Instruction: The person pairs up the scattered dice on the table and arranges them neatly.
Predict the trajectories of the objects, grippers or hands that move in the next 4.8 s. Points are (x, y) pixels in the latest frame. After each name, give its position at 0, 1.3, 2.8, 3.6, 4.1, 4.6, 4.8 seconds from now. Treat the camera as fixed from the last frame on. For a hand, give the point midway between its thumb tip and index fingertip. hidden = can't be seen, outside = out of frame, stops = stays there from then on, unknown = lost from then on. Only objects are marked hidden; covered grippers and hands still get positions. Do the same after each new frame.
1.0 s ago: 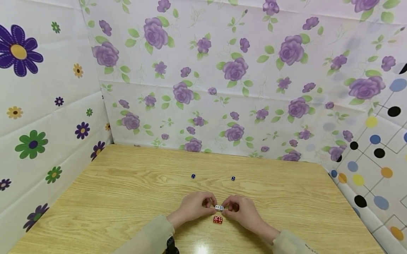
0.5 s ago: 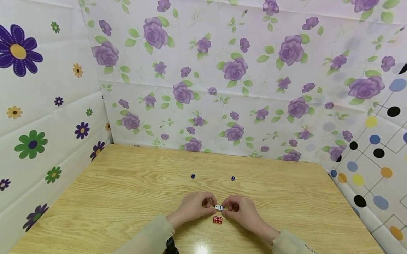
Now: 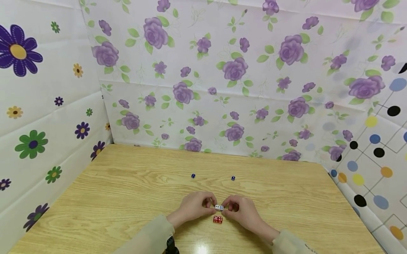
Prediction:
small blue die: (233, 178) (233, 178) (233, 178) (233, 178) (229, 184) (223, 191) (222, 193)
right hand: (219, 207) (219, 207) (231, 176) (230, 178) (226, 183) (221, 190) (220, 192)

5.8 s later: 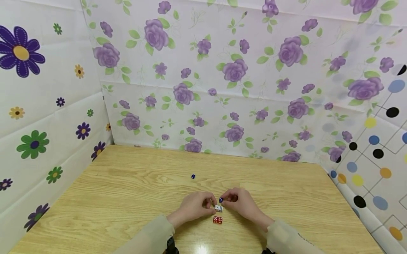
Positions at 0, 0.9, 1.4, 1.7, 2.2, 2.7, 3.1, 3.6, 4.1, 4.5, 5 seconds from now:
small blue die: (193, 176) (193, 176) (193, 176) (193, 176) (193, 176) (193, 176) (193, 176) (194, 177) (196, 182) (200, 185) (204, 191)
left hand: (214, 207) (213, 207) (213, 207) (208, 207) (192, 188) (188, 175) (192, 175) (192, 176) (195, 181) (198, 185) (203, 191)

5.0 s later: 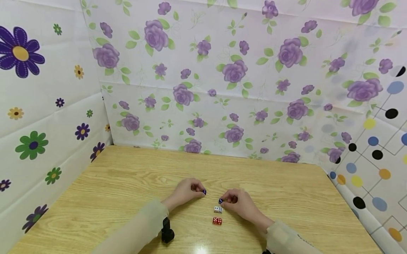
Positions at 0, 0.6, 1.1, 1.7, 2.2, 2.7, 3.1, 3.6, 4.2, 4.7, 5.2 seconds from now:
small blue die: (204, 192) (211, 197) (214, 199) (215, 200) (216, 201) (217, 200) (216, 200) (217, 200) (216, 200) (217, 200) hidden
left hand: (202, 191) (209, 196) (211, 198) (212, 198) stops

